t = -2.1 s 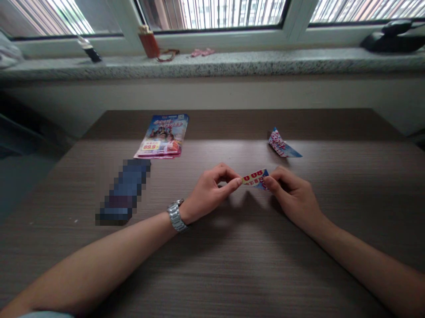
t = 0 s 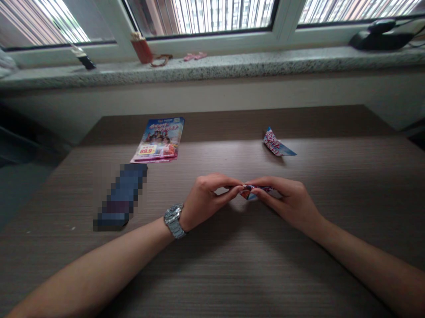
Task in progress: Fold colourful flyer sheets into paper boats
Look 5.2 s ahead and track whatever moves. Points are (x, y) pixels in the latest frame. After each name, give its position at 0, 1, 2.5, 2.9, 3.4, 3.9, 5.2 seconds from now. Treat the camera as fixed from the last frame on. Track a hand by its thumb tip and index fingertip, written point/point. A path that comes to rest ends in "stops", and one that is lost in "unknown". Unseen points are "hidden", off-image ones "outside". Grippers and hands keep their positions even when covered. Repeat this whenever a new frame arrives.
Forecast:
left hand: (242, 190)/(245, 189) (242, 190)/(242, 193) (243, 194)/(243, 194) (242, 190)/(242, 191) (235, 185)/(237, 179) (233, 180)/(236, 181) (241, 205)/(250, 194)
right hand: (254, 192)/(247, 189) (253, 195)/(246, 186) (253, 197)/(246, 196) (255, 194)/(247, 193) (260, 186)/(251, 186) (258, 180)/(255, 187) (257, 179)/(256, 184)

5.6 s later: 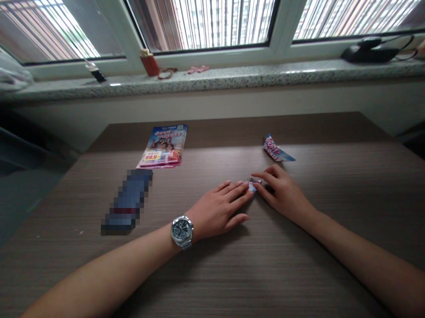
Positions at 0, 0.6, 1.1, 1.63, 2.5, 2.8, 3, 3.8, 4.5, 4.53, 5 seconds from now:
colourful folded flyer paper boat: (252, 187) (249, 190) (246, 191) (247, 189) (247, 194) stops
left hand: (248, 219)/(254, 193) (250, 223)/(252, 194) (251, 228)/(254, 194) (248, 223)/(255, 195) (245, 208)/(248, 198) (242, 205)/(245, 189) (241, 204)/(246, 190) (242, 207)/(250, 193) (244, 208)/(242, 202) (244, 207)/(242, 202) (244, 204)/(241, 201)
right hand: (256, 185)/(252, 176) (250, 200)/(245, 176) (249, 205)/(242, 179) (259, 198)/(254, 173) (257, 196)/(250, 190) (254, 200)/(247, 194) (254, 204)/(249, 193) (258, 206)/(250, 199) (257, 205)/(254, 200) (257, 205)/(254, 200) (254, 207)/(254, 194)

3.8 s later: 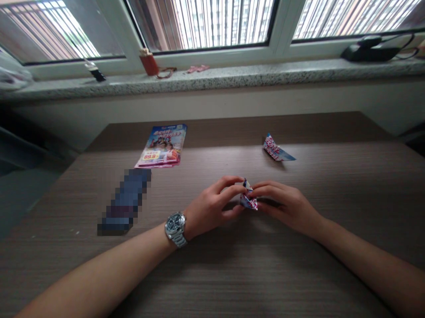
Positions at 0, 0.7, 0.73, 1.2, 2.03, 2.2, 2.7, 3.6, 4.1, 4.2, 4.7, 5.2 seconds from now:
colourful folded flyer paper boat: (248, 196) (246, 194) (246, 194) (246, 193) (245, 196) (244, 196) (246, 195) (248, 193) (248, 195) (248, 195) (247, 201) (244, 206)
left hand: (241, 206)/(249, 193) (243, 208)/(241, 201) (243, 207)/(241, 201) (243, 203)/(240, 201) (247, 201)/(244, 188) (246, 198)/(243, 187) (245, 194)/(240, 189) (244, 194)/(239, 194) (244, 196)/(242, 197) (245, 196)/(243, 197) (245, 201)/(243, 200) (244, 199)/(240, 201)
right hand: (258, 205)/(250, 199) (257, 205)/(253, 199) (257, 205)/(253, 199) (254, 206)/(253, 194) (252, 205)/(257, 197) (251, 205)/(254, 193) (250, 205)/(248, 198) (254, 197)/(249, 198) (253, 199)/(248, 200) (252, 200)/(246, 199) (251, 200)/(247, 206) (248, 204)/(245, 211)

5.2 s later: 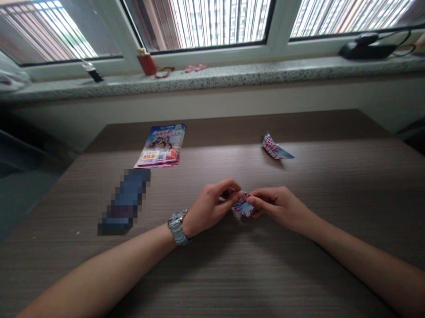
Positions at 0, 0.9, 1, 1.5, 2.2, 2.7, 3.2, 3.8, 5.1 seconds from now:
colourful folded flyer paper boat: (243, 204) (243, 203) (243, 202) (246, 197) (246, 191) (246, 198) (246, 198) (243, 185) (243, 191)
left hand: (243, 197)/(240, 200) (245, 195)/(241, 198) (244, 195)/(240, 198) (247, 202)/(243, 195) (243, 200)/(241, 187) (242, 198)/(245, 198) (240, 196)/(243, 196) (231, 184)/(230, 180) (237, 200)/(231, 197)
right hand: (247, 202)/(244, 209) (247, 204)/(245, 207) (246, 207)/(243, 206) (250, 202)/(248, 204) (254, 194)/(251, 193) (253, 200)/(248, 199) (255, 196)/(250, 195) (260, 187)/(256, 184) (257, 200)/(251, 198)

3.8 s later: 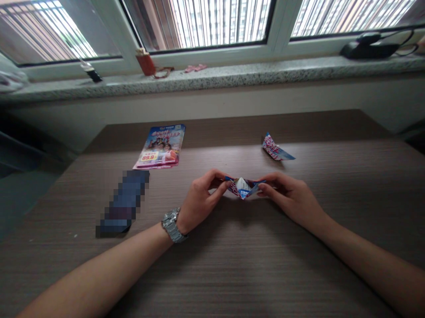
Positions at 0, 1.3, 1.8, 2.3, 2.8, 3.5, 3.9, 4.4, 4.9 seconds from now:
left hand: (231, 186)/(230, 182) (237, 202)/(231, 199) (235, 199)/(228, 196) (234, 199)/(228, 196) (233, 194)/(236, 189) (232, 191)/(243, 184) (234, 192)/(242, 186) (237, 199)/(244, 192) (234, 198)/(243, 190)
right hand: (260, 189)/(257, 185) (257, 202)/(251, 200) (257, 198)/(252, 198) (257, 196)/(255, 196) (255, 193)/(247, 190) (254, 193)/(246, 185) (251, 199)/(241, 189) stops

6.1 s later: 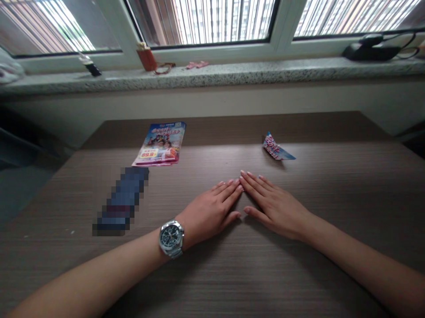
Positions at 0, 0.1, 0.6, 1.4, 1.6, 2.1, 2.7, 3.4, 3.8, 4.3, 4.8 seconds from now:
left hand: (241, 214)/(244, 189) (240, 216)/(244, 189) (238, 216)/(244, 190) (231, 214)/(240, 187) (231, 210)/(239, 186) (230, 208)/(241, 187) (237, 208)/(244, 187) (237, 207)/(244, 188) (237, 206)/(244, 188) (237, 201)/(243, 187) (233, 191)/(237, 188)
right hand: (244, 210)/(238, 180) (245, 210)/(239, 181) (255, 200)/(253, 173) (245, 209)/(240, 178) (244, 210)/(240, 178) (256, 204)/(253, 174) (247, 216)/(241, 182) (262, 200)/(257, 174) (261, 194)/(255, 177) (258, 195)/(247, 189) (263, 192)/(255, 186)

